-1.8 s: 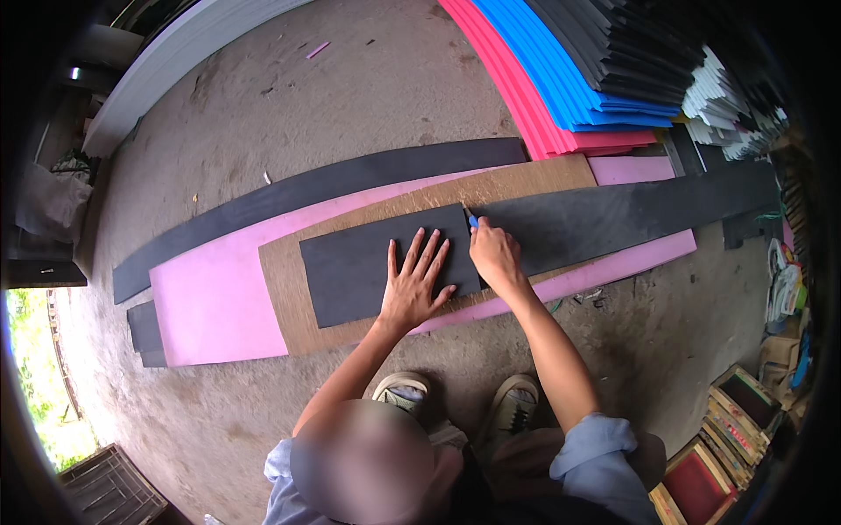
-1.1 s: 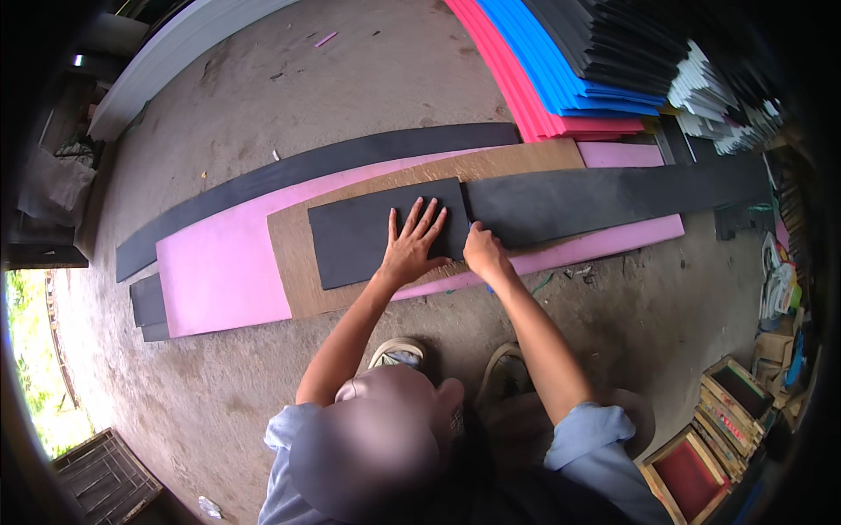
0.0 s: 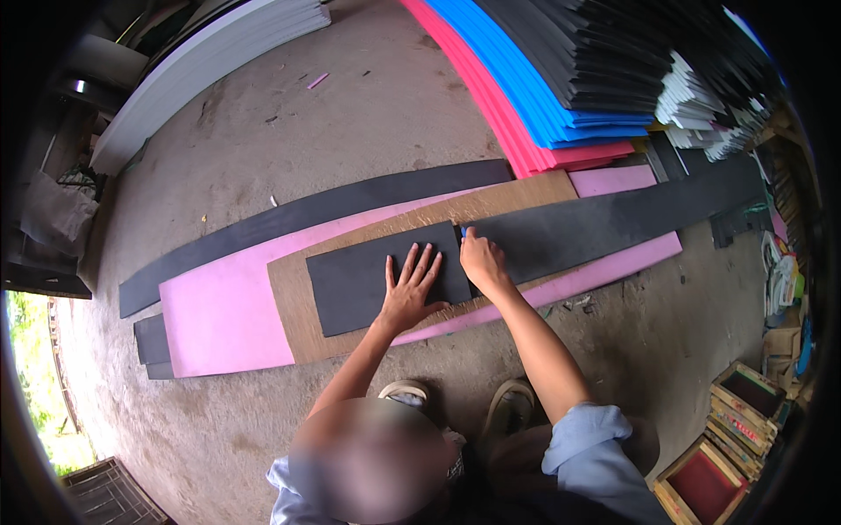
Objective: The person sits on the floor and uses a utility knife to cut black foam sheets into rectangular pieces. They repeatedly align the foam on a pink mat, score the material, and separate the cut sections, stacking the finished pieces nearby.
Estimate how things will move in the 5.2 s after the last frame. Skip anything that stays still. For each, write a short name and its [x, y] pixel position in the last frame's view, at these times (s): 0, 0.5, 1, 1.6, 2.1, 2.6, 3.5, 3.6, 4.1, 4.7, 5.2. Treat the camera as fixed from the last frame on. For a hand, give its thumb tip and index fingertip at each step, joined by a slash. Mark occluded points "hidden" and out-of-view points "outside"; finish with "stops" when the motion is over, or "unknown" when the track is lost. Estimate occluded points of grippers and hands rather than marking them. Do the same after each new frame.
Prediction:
blue utility knife: [464, 232] [467, 250] [477, 309] [452, 247] [472, 242] [510, 239] [467, 270] [467, 270] [466, 268] [460, 259] [455, 267]
thick black foam template: [386, 278] [386, 278] [386, 278] [316, 291] [239, 285] stops
long black foam strip: [602, 222] [602, 222] [602, 222] [602, 222] [602, 222] [540, 239] [579, 176] [579, 176] [574, 175] [564, 178] [567, 177]
black foam rectangle: hidden hidden hidden hidden hidden [373, 284] [362, 271] stops
left hand: [447, 307]/[440, 255] [450, 306]/[441, 254] [445, 301]/[436, 250] [399, 303]/[384, 275] [397, 272]/[388, 231] [441, 269]/[433, 227] [441, 261]/[436, 245] stops
right hand: [465, 240]/[472, 236] [457, 243]/[462, 242] [476, 319]/[480, 310] [455, 249]/[460, 253] [474, 246]/[478, 249] [507, 244]/[512, 242] [467, 278]/[479, 268] [465, 279]/[478, 267] [466, 278]/[477, 267] [461, 269]/[466, 266] [455, 274]/[458, 272]

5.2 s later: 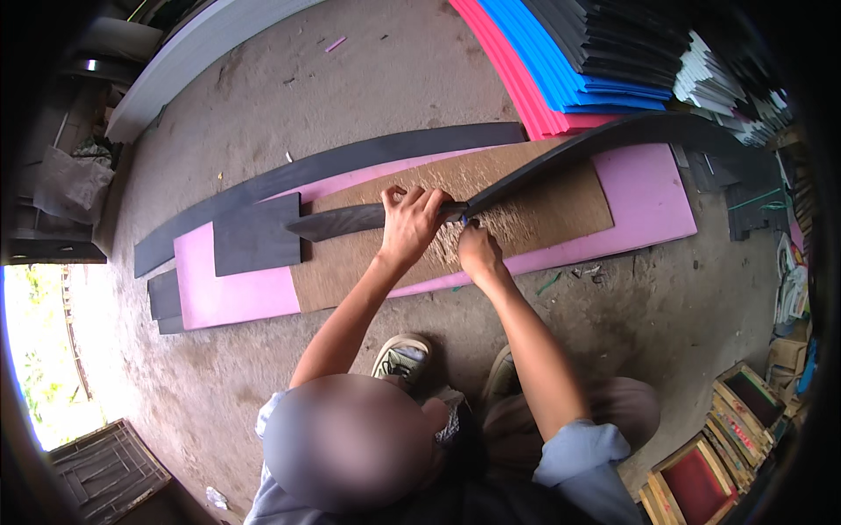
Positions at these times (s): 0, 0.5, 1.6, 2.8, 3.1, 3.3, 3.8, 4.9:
blue utility knife: [465, 223] [469, 249] [435, 142] [400, 235] stops
long black foam strip: [585, 146] [594, 139] [603, 135] stops
black foam rectangle: [371, 218] [370, 219] [324, 157] [281, 240] [271, 241] [232, 236] [222, 368] [254, 416]
left hand: [449, 212]/[446, 198] [441, 210]/[439, 194] [295, 237]/[282, 230] [292, 309]/[287, 299] [304, 305]/[285, 281] [260, 311]/[237, 279] [266, 394]/[243, 391] [252, 347]/[233, 339]
right hand: [466, 231]/[469, 230] [469, 259]/[476, 253] [420, 121]/[441, 121] [336, 205]/[344, 204] [320, 246]/[323, 221] [296, 234]/[300, 208] [276, 348]/[270, 328] [310, 248]/[302, 247]

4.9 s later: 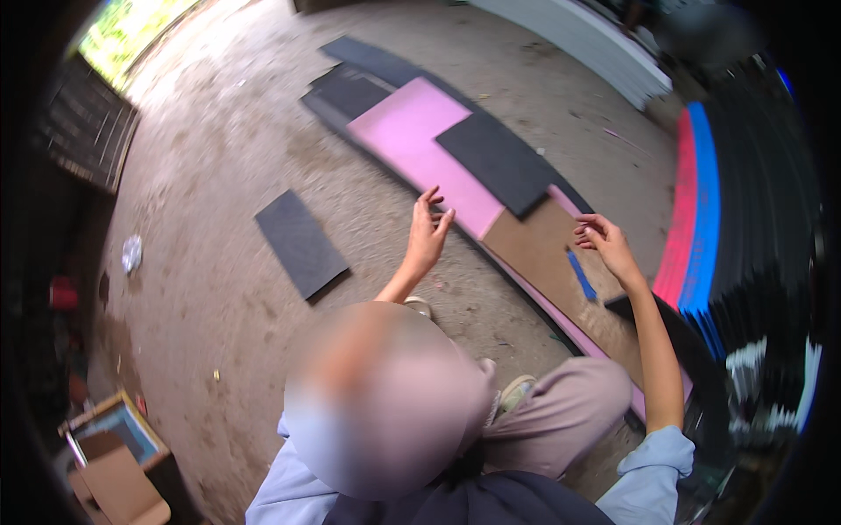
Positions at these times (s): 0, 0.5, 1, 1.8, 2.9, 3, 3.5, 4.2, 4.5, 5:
blue utility knife: [581, 274] [583, 273] [594, 291] [681, 369] [599, 273] [620, 293] [620, 318] [619, 329] stops
thick black foam template: [497, 161] [497, 161] [497, 161] [497, 161] [521, 133] [545, 190] [548, 260] stops
long black foam strip: [686, 339] [686, 339] [686, 339] [660, 346] [633, 291] stops
left hand: [452, 211]/[436, 187] [505, 242]/[506, 224] [530, 240]/[532, 230] [569, 248]/[566, 250] [483, 137]/[483, 124] [507, 158]/[515, 154] [532, 212]/[538, 198] [497, 234]/[505, 212] stops
right hand: [587, 229]/[578, 220] [581, 291]/[594, 279] [585, 308]/[597, 299] [664, 375]/[668, 371] [591, 287]/[599, 279] [611, 303]/[617, 298] [611, 327]/[623, 319] [580, 305]/[591, 295] stops

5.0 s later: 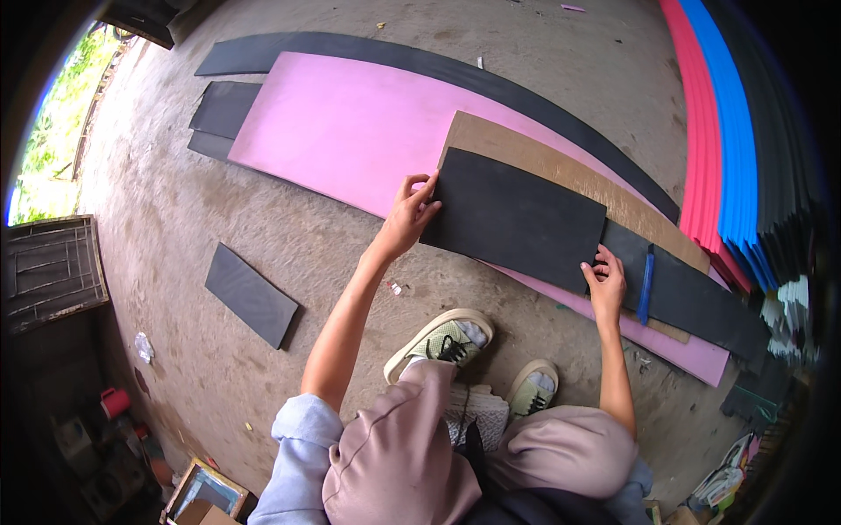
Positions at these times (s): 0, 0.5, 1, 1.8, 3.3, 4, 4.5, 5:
blue utility knife: [647, 285] [647, 285] [647, 285] [642, 265] [580, 277] [590, 245] [596, 222] [574, 285]
left hand: [440, 207]/[439, 172] [431, 250]/[446, 209] [429, 233]/[436, 198] [572, 279]/[585, 218] [551, 284]/[580, 217] unknown
right hand: [585, 266]/[599, 246] [585, 262]/[594, 246] [580, 260]/[590, 246] [629, 274]/[650, 259] [582, 262]/[583, 261] [558, 316]/[566, 309] [595, 232]/[596, 233] [581, 259]/[580, 257]

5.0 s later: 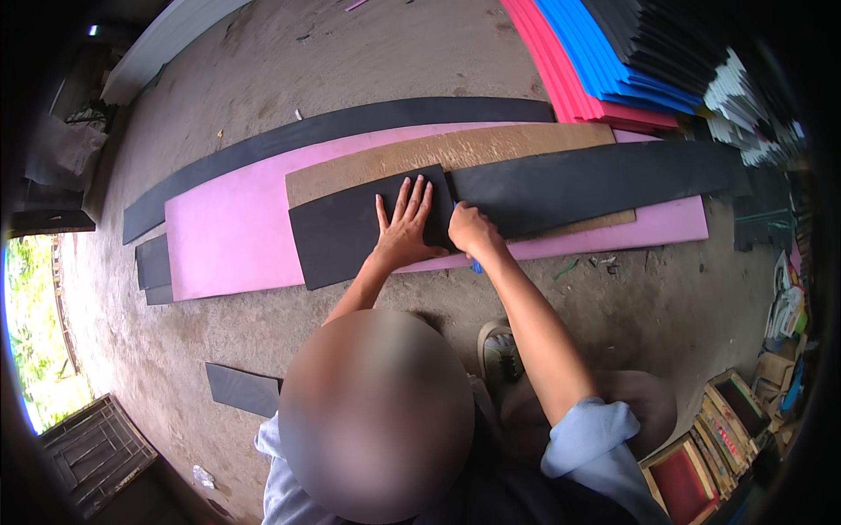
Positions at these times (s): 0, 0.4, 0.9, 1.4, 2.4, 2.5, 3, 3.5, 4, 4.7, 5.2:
blue utility knife: [468, 243] [473, 218] [480, 187] [478, 186] [550, 181] [530, 189] [479, 221] [471, 217] [464, 212] [465, 234] [516, 113]
thick black foam template: [369, 226] [369, 226] [336, 200] [264, 166] stops
long black foam strip: [559, 188] [559, 188] [559, 188] [559, 188] [620, 166] [617, 166] [621, 169] [615, 170] [609, 168] [595, 148] [595, 148]
black foam rectangle: hidden hidden hidden hidden [364, 201] [362, 202] [363, 203] [361, 201] [359, 197] [359, 199] [324, 141]
left hand: [443, 257]/[428, 185] [446, 251]/[431, 180] [403, 237]/[410, 198] [413, 219]/[396, 165] [442, 216]/[441, 186] [437, 216]/[435, 190] [436, 217]/[434, 195] [435, 213]/[431, 194] [434, 211]/[429, 190] [436, 208]/[430, 184] [263, 135]/[226, 130]
right hand: [460, 217]/[464, 215] [475, 271]/[481, 263] [478, 193]/[485, 194] [476, 193]/[482, 197] [544, 188]/[547, 176] [528, 197]/[535, 187] [477, 234]/[490, 220] [467, 234]/[480, 216] [463, 229]/[472, 210] [467, 244]/[476, 235] [527, 136]/[534, 108]

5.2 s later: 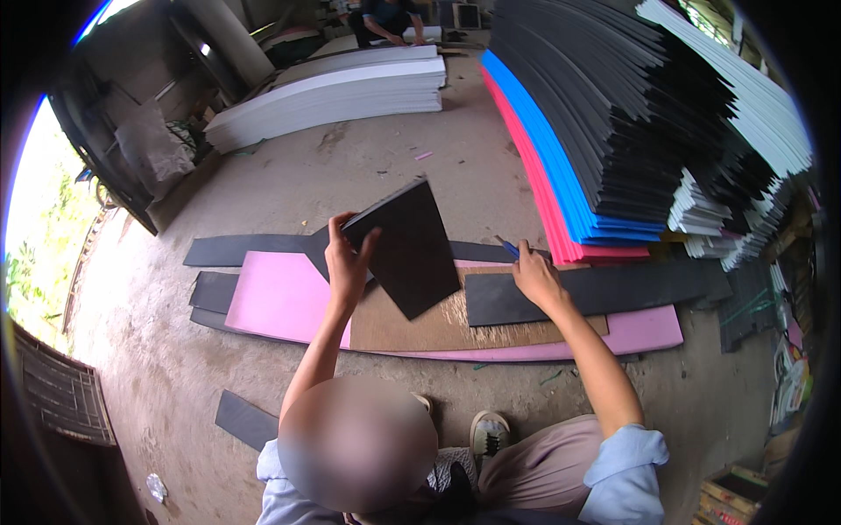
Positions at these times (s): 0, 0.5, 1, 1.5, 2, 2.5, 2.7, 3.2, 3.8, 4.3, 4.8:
blue utility knife: [513, 251] [497, 297] [515, 297] [515, 297] [515, 297] [515, 297] [515, 297] [515, 297] [515, 297] [515, 297] [506, 295]
black foam rectangle: [405, 247] [416, 298] [391, 267] [247, 331] [255, 422] stops
left hand: [381, 230]/[359, 219] [362, 309]/[355, 310] [377, 322]/[367, 314] [275, 392]/[268, 390] [277, 454]/[270, 457] [283, 448]/[273, 455] [291, 447]/[279, 454] [255, 421]/[236, 421] [363, 351]/[363, 339] [393, 353]/[395, 342] [443, 328]/[443, 315]
right hand: [518, 265]/[525, 248] [504, 309]/[505, 294] [389, 317]/[392, 311] [288, 361]/[286, 350] [291, 417]/[285, 411] [289, 411]/[279, 405] [288, 414]/[278, 407] [265, 414]/[255, 408] [472, 308]/[467, 300] [474, 325]/[474, 308] [511, 301]/[514, 290]

